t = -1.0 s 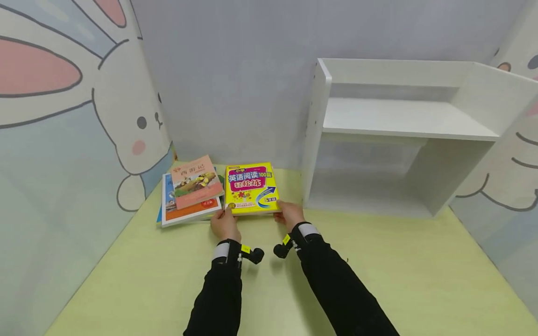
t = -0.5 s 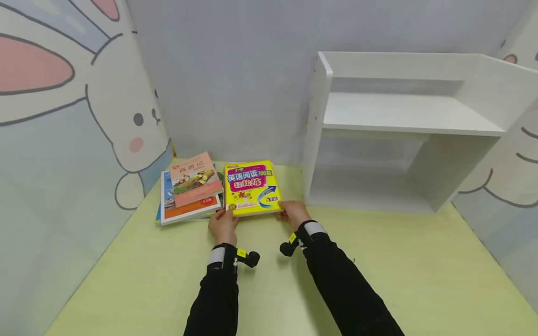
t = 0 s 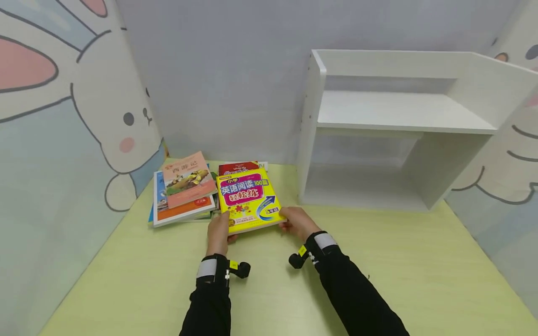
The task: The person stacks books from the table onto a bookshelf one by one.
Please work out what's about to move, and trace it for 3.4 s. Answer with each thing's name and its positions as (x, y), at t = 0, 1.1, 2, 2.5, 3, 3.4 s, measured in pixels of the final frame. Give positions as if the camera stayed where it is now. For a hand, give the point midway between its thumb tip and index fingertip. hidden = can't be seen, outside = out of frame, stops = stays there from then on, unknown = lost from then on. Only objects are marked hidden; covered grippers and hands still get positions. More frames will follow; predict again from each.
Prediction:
yellow English reading workbook: (250, 200) (257, 203) (315, 183) (387, 162) (389, 133) (385, 122)
left hand: (232, 215) (237, 216) (283, 196) (347, 171) (365, 145) (371, 136)
right hand: (282, 213) (287, 209) (353, 202) (427, 185) (433, 147) (430, 133)

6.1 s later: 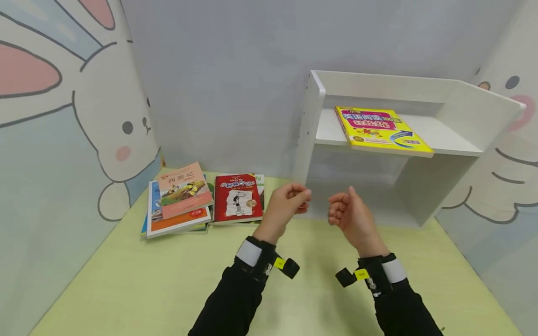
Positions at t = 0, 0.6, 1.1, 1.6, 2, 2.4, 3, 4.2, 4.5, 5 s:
red Wimpy Kid book: (237, 197) (237, 197) (237, 197) (238, 197) (239, 198) (239, 203) (241, 205) (259, 218) (268, 223) (281, 233)
left hand: (314, 192) (230, 217) (220, 226) (222, 221) (227, 222) (233, 229) (229, 221) (248, 233) (254, 238) (269, 253)
right hand: (344, 193) (284, 218) (272, 217) (268, 217) (266, 218) (266, 216) (266, 223) (281, 230) (288, 239) (302, 252)

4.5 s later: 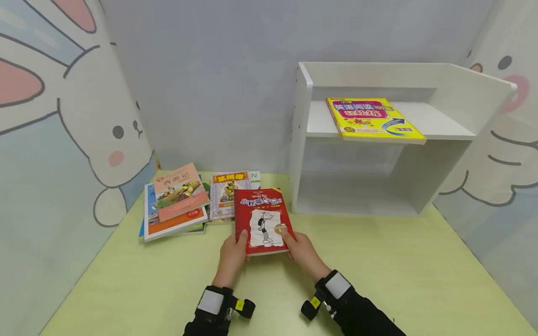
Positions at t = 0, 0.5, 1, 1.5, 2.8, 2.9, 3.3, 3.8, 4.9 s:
red Wimpy Kid book: (263, 220) (276, 230) (290, 235) (329, 234) (346, 219) (346, 218) (347, 210) (346, 199) (342, 193)
left hand: (251, 236) (266, 250) (279, 253) (319, 252) (335, 232) (336, 232) (328, 234) (314, 237) (224, 217)
right hand: (284, 234) (299, 247) (313, 256) (354, 259) (371, 236) (371, 236) (369, 229) (367, 218) (340, 217)

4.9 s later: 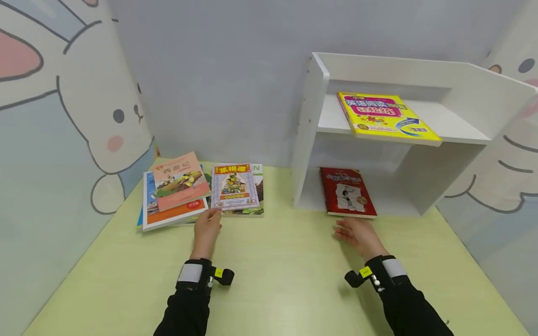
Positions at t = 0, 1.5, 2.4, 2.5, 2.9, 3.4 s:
lavender book with orange title and cartoon cover: (234, 186) (240, 190) stops
left hand: (225, 211) (238, 220) (251, 215) (260, 209) (318, 174) (357, 129)
right hand: (345, 217) (267, 210) (270, 207) (277, 200) (343, 169) (369, 128)

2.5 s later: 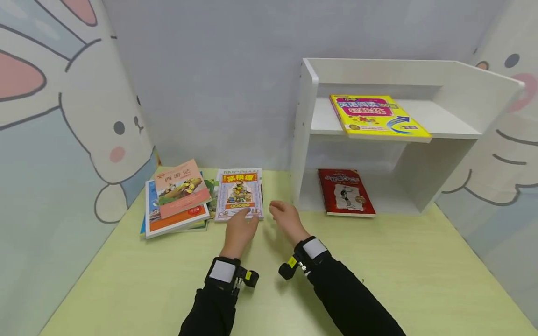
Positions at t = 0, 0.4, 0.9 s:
left hand: (259, 212) (313, 174) (348, 130)
right hand: (275, 203) (336, 169) (359, 128)

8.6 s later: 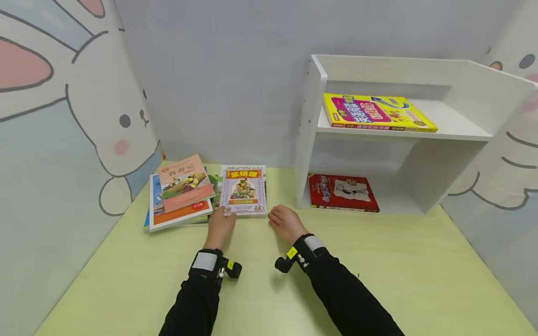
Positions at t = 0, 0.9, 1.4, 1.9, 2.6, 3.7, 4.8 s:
lavender book with orange title and cartoon cover: (243, 190) (255, 206) (266, 220) (296, 239) (346, 227) (340, 201) (345, 201)
left hand: (233, 211) (236, 216) (249, 224) (280, 247) (329, 239) (328, 226) (340, 220)
right hand: (280, 208) (280, 221) (291, 238) (326, 265) (376, 249) (370, 223) (377, 230)

